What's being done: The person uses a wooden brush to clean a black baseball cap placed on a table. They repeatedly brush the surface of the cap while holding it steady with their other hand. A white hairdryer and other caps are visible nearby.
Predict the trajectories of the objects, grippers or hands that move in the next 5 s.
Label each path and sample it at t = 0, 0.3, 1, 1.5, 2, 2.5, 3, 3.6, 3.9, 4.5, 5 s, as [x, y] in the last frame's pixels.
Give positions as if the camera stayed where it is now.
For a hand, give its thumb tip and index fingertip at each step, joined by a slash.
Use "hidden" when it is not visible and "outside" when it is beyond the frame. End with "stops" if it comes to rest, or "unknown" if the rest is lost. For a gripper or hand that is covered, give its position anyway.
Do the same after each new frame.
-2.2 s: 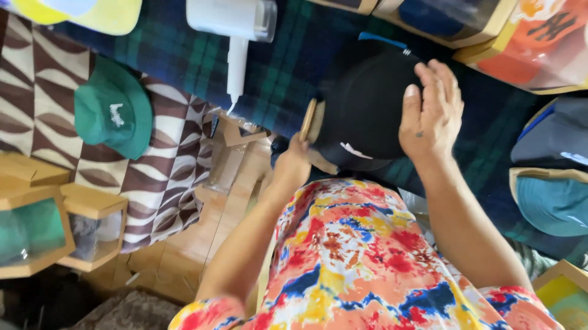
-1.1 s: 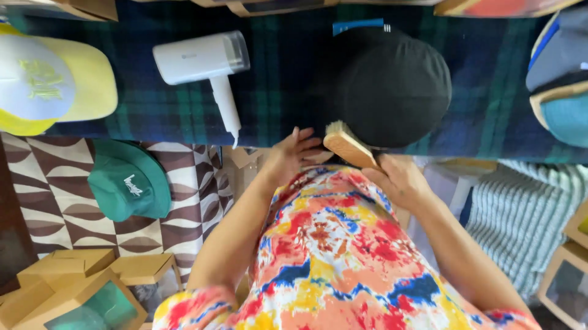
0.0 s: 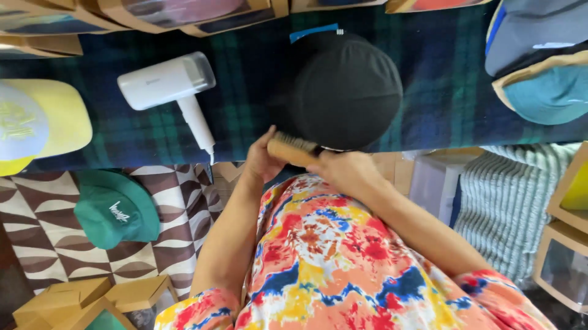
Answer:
wooden brush: [294, 152] [338, 159] [396, 164] [387, 146] [423, 82] [334, 143] [373, 4] [418, 77] [393, 80] [386, 103] [397, 46]
left hand: [274, 126]/[285, 137] [286, 133]/[288, 133] [306, 153]/[305, 145] [311, 153]/[312, 152] [314, 150]/[313, 152] [311, 154]/[309, 150] [307, 155]/[303, 160] [309, 119]/[315, 112] [362, 126]/[369, 118] [358, 117]/[361, 109] [356, 119]/[359, 113]
right hand: [318, 174]/[328, 176] [368, 166]/[373, 166] [417, 176]/[433, 172] [408, 157]/[424, 151] [432, 113]/[447, 121] [367, 142]/[390, 151] [404, 35]/[419, 30] [426, 116]/[427, 109] [403, 102]/[396, 117] [391, 125]/[381, 137] [415, 72]/[403, 85]

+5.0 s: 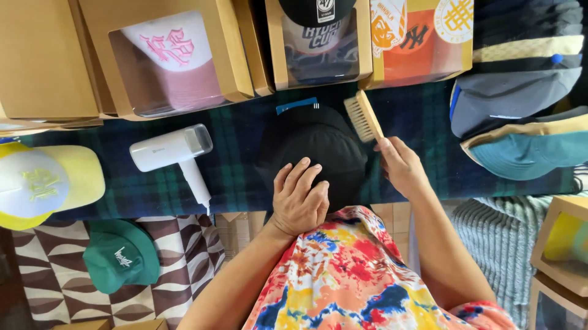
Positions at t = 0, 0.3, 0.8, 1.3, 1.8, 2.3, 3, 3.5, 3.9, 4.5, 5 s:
wooden brush: [367, 118] [353, 114] [367, 153] [379, 168] [369, 190] [360, 191] [416, 161] [339, 180] [365, 136] [326, 112] [276, 130]
left hand: [324, 191]/[327, 185] [324, 191]/[327, 185] [325, 191]/[328, 184] [325, 191]/[328, 184] [325, 189]/[328, 183] [323, 192]/[325, 185] [329, 193]/[328, 185] [317, 195]/[320, 169] [348, 127]/[338, 131] [306, 113]/[298, 122] [260, 137]/[254, 151]
right hand: [383, 141]/[375, 149] [377, 124]/[373, 139] [376, 170]/[370, 183] [380, 195]/[364, 205] [369, 213]/[351, 221] [351, 220]/[356, 209] [406, 193]/[390, 190] [327, 208]/[329, 201] [309, 205]/[308, 202] [308, 204]/[309, 199] [310, 198]/[307, 192]

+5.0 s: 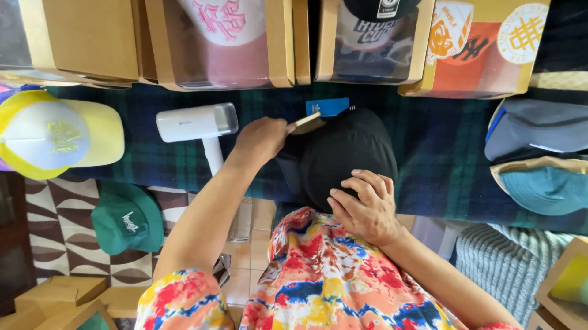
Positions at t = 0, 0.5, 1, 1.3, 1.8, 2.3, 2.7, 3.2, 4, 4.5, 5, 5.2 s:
wooden brush: [306, 123] [279, 132] [298, 139] [324, 112] [333, 109] [285, 178] [283, 183] [292, 177] [290, 145] [280, 188] [275, 188] [290, 202]
left hand: [289, 127]/[279, 140] [265, 154]/[262, 149] [281, 160]/[279, 154] [299, 129]/[299, 128] [312, 114]/[308, 117] [282, 200]/[275, 185] [284, 207]/[276, 189] [291, 207]/[281, 186] [274, 168]/[278, 149] [287, 219]/[274, 197] [293, 214]/[296, 207] [315, 227]/[311, 214]
right hand: [333, 199]/[331, 192] [320, 196]/[316, 172] [319, 196]/[315, 173] [320, 194]/[316, 172] [320, 194]/[317, 171] [336, 162]/[334, 138] [336, 161]/[335, 137] [336, 160]/[337, 137] [341, 160]/[341, 139] [339, 158]/[338, 139] [306, 253]/[303, 227] [320, 238]/[317, 221]

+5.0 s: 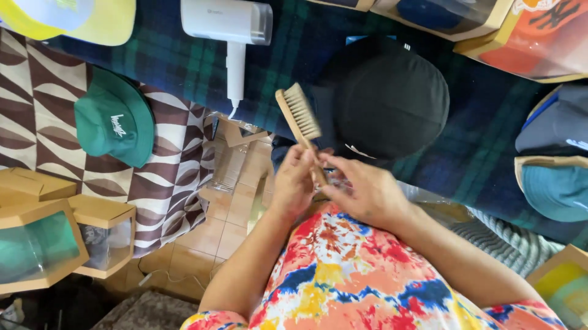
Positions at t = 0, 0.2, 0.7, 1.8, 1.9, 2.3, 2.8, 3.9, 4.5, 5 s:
wooden brush: [298, 119] [309, 139] [336, 157] [411, 180] [367, 162] [364, 129] [472, 50] [434, 138] [460, 87] [427, 141]
left hand: [310, 152]/[313, 147] [329, 173]/[326, 159] [292, 133]/[303, 134] [331, 158]/[325, 158] [335, 157]/[329, 159] [340, 155]/[336, 160] [335, 152]/[329, 156] [383, 115]/[380, 121] [412, 142]/[419, 135] [393, 130]/[403, 117]
right hand: [321, 188]/[326, 160] [334, 182]/[334, 164] [362, 180]/[359, 176] [436, 210]/[438, 207] [401, 191]/[405, 181] [395, 151]/[412, 154] [477, 92]/[492, 105] [435, 170]/[433, 178] [466, 119]/[445, 138] [424, 164]/[405, 179]

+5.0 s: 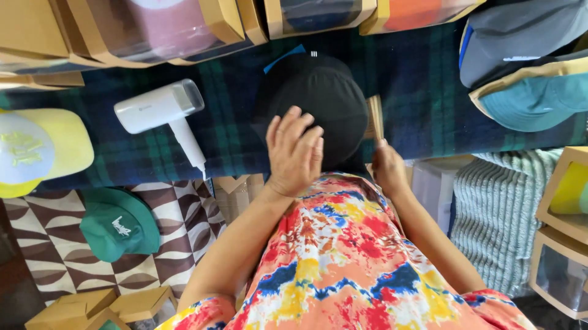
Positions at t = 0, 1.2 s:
wooden brush: [376, 120] [274, 150]
left hand: [318, 141]/[321, 127] [298, 177]/[299, 160]
right hand: [383, 141]/[374, 161] [306, 179]/[318, 170]

